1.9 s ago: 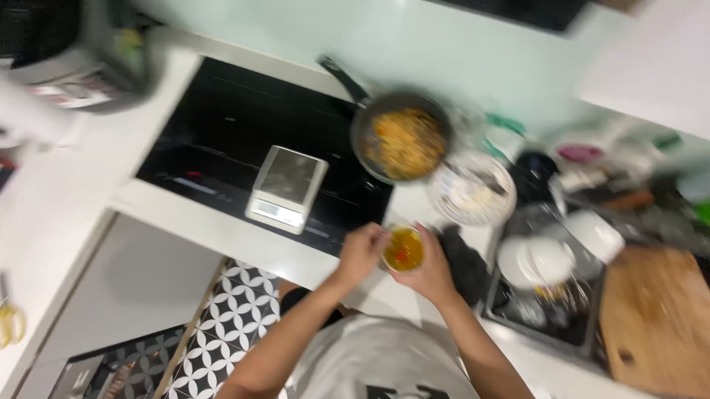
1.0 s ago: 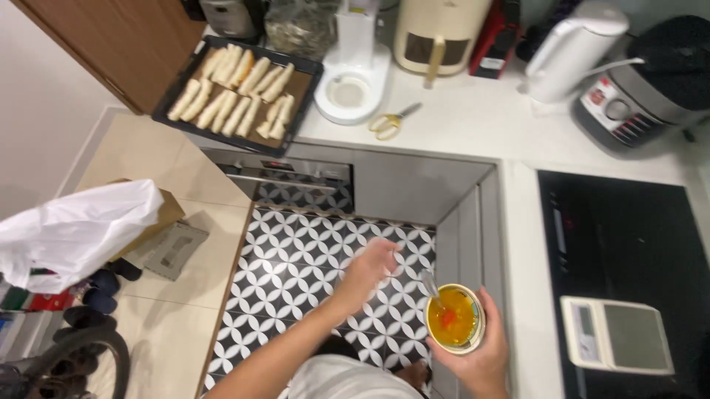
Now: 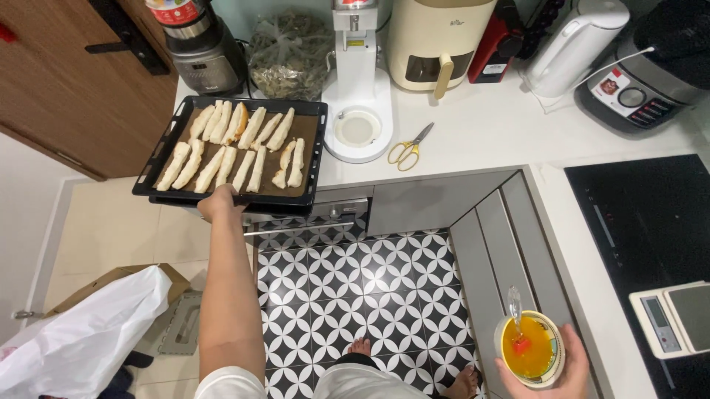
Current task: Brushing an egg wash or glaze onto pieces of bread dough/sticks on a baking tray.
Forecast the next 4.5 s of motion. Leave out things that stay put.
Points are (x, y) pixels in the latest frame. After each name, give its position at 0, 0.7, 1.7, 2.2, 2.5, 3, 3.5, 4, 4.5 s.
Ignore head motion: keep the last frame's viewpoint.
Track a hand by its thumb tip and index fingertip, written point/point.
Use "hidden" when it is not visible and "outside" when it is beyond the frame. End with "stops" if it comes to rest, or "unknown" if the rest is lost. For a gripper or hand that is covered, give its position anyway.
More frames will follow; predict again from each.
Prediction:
small bowl of yellow glaze: (530, 348) outside outside outside (670, 355) (584, 187) (571, 174) (568, 181) (568, 181)
red silicone pastry brush with clear handle: (517, 320) (600, 376) (665, 397) outside outside (611, 162) (634, 122) (586, 144) (616, 149)
black baking tray with bread sticks: (233, 151) (281, 141) (575, 217) (620, 283) (678, 314) (667, 299) stops
long bread stick: (173, 165) hidden (554, 154) (595, 204) (626, 232) (656, 205) stops
curved bread stick: (201, 122) hidden (604, 167) (644, 232) (675, 266) (686, 258) stops
pale bread stick: (212, 121) hidden (612, 179) (659, 246) (708, 276) (691, 275) stops
pale bread stick: (223, 122) hidden (615, 190) (662, 257) outside (693, 285) stops
left hand: (233, 188)/(228, 191) (229, 202)/(233, 201) (488, 220)/(486, 211) (519, 267)/(519, 258) (558, 300)/(557, 295) (616, 156)/(617, 153) (633, 123)/(637, 121) (591, 139)/(586, 142) (609, 148)/(615, 149)
right hand: (504, 362)/(571, 327) (563, 395)/outside outside outside (689, 328)/outside (596, 173)/(669, 163) (580, 167)/(634, 149) (650, 223)/(658, 214) (650, 238)/(655, 242)

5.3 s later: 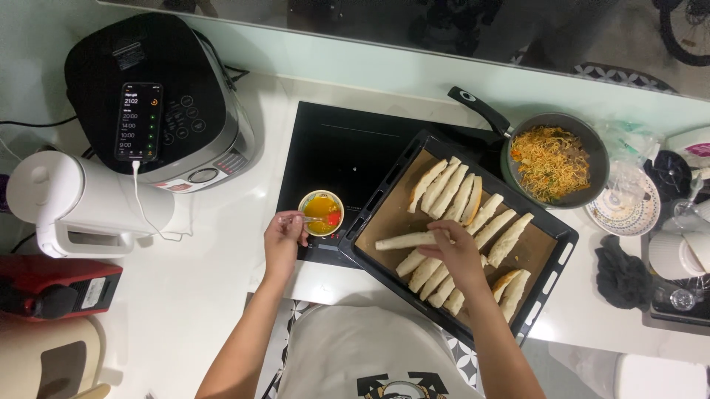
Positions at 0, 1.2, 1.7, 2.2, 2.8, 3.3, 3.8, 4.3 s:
red silicone pastry brush with clear handle: (312, 219) (373, 225) (315, 204) (314, 218) (340, 215) (409, 229) (372, 227) (382, 233)
left hand: (300, 217)/(303, 216) (378, 226)/(377, 221) (311, 207)/(310, 202) (303, 213)/(307, 216) (309, 211)/(317, 210) (398, 230)/(400, 224) (369, 223)/(368, 217) (374, 232)/(373, 226)
right hand: (437, 229)/(431, 225) (420, 240)/(421, 226) (424, 240)/(425, 224) (422, 243)/(422, 225) (422, 239)/(422, 224) (419, 239)/(418, 225) (426, 237)/(424, 226) (428, 236)/(426, 227)

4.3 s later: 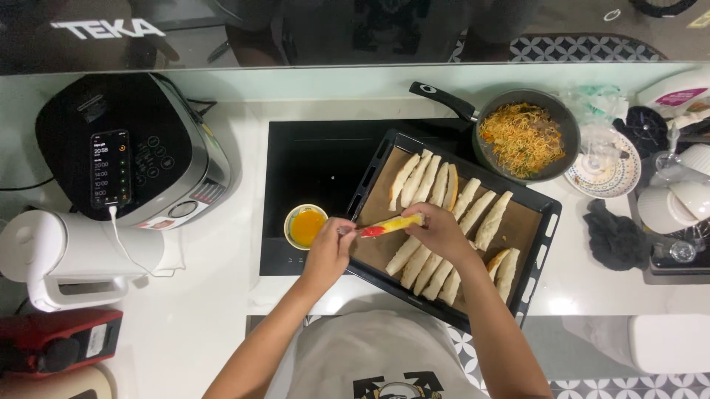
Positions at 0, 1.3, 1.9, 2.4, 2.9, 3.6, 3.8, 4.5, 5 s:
red silicone pastry brush with clear handle: (359, 232) (360, 220) (294, 232) (350, 219) (356, 223) (346, 231) (387, 212) (294, 222) (294, 233)
long bread stick: (392, 225) (387, 225) (385, 225) (386, 224) (390, 221) (393, 222) (395, 216) (378, 246) (379, 246)
left hand: (351, 233)/(349, 227) (354, 216)/(353, 213) (299, 233)/(295, 229) (324, 218)/(326, 215) (344, 223)/(347, 216) (338, 229)/(337, 225) (376, 218)/(375, 213) (290, 221)/(286, 218) (273, 232)/(280, 233)
right hand: (406, 227)/(403, 218) (400, 227)/(399, 214) (405, 220)/(401, 210) (405, 217)/(400, 211) (405, 219)/(399, 209) (408, 222)/(403, 208) (399, 221)/(393, 206) (391, 230)/(388, 227) (420, 180)/(412, 174)

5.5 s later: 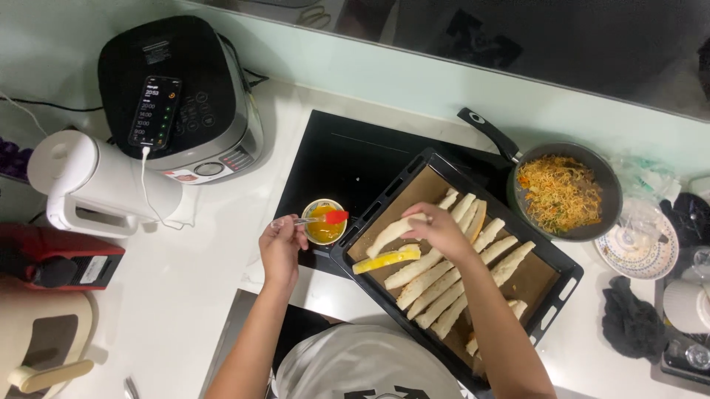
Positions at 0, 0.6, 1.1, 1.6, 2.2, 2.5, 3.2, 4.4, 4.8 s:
red silicone pastry brush with clear handle: (316, 219) (380, 224) (354, 231) (320, 218) (313, 215) (317, 227) (314, 229) (355, 231) (377, 231)
black cloth: (632, 319) (632, 319) (632, 319) (632, 319) (632, 319) (632, 319) (622, 303) (629, 318) (629, 318)
left hand: (289, 217)/(298, 217) (372, 225)/(371, 219) (353, 229)/(349, 224) (315, 217)/(311, 214) (312, 214)/(309, 211) (314, 222)/(311, 219) (301, 222)/(305, 226) (348, 235)/(346, 229) (372, 231)/(372, 225)
right hand: (408, 222)/(404, 215) (398, 231)/(394, 220) (404, 229)/(400, 218) (400, 223)/(401, 211) outside/(374, 372) (474, 305)/(493, 270) (602, 319)/(623, 321) (407, 229)/(401, 217) (409, 228)/(406, 216)

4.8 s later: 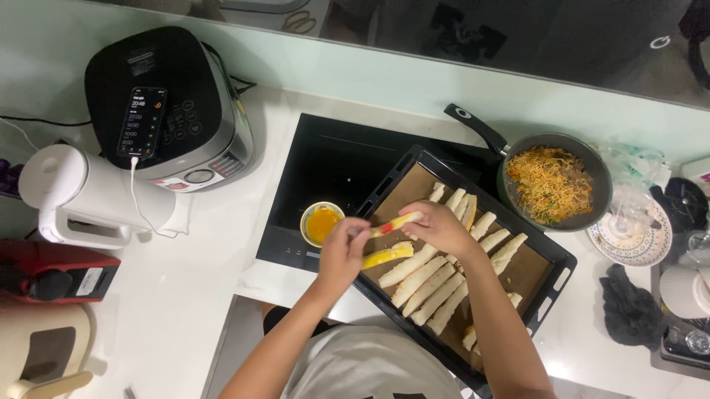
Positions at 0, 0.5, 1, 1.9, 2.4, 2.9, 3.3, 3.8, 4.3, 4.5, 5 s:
red silicone pastry brush with clear handle: (372, 231) (386, 222) (311, 216) (311, 223) (318, 223) (398, 196) (419, 197) (414, 202) (340, 198) (314, 224) (310, 224)
pale bread stick: (435, 196) (435, 196) (435, 196) (422, 215) (435, 214) (429, 203) (436, 202) (433, 202) (426, 199) (424, 201) (421, 204)
left hand: (366, 232)/(366, 225) (376, 224)/(375, 217) (309, 214)/(306, 211) (295, 218)/(299, 221) (287, 222)/(296, 224) (393, 192)/(392, 188) (417, 191)/(415, 186) (415, 198)/(415, 192) (331, 195)/(329, 192) (314, 225)/(309, 221) (287, 219)/(295, 222)
right hand: (405, 227)/(401, 215) (399, 230)/(396, 219) (403, 222)/(401, 215) (442, 207)/(430, 190) (447, 209)/(447, 201) (436, 209)/(436, 198) (435, 207)/(433, 196) (438, 203)/(435, 196) (438, 204)/(439, 196) (435, 206)/(437, 199) (432, 206)/(432, 197)

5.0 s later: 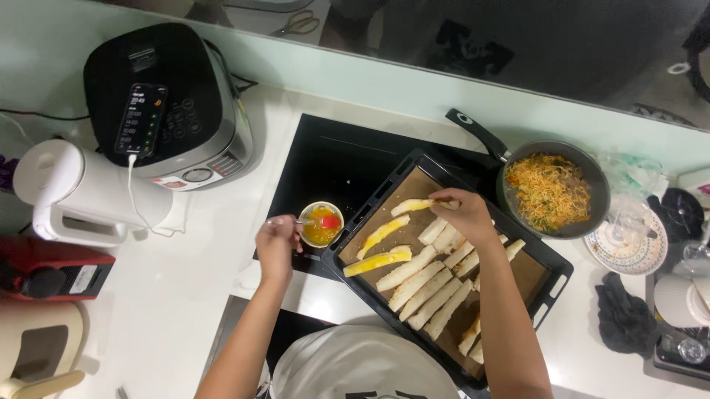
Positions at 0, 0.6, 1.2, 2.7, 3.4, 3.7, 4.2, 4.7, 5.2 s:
red silicone pastry brush with clear handle: (309, 222) (382, 205) (427, 193) (307, 227) (431, 205) (447, 209) (401, 218) (311, 211) (304, 225)
pale bread stick: (433, 229) (433, 229) (433, 229) (437, 218) (451, 215) (458, 218) (455, 212) (449, 215) (440, 216)
left hand: (287, 216)/(294, 220) (384, 201)/(381, 196) (421, 191)/(420, 186) (287, 223)/(293, 225) (415, 200)/(416, 197) (435, 205)/(433, 199) (395, 212)/(393, 206) (308, 212)/(305, 209) (285, 223)/(292, 224)
right hand: (432, 207)/(432, 199) (431, 204)/(430, 196) (429, 204)/(428, 194) (448, 218)/(446, 208) (449, 220)/(450, 207) (450, 221)/(449, 210) (451, 211)/(451, 204) (454, 221)/(454, 213) (451, 219)/(448, 207)

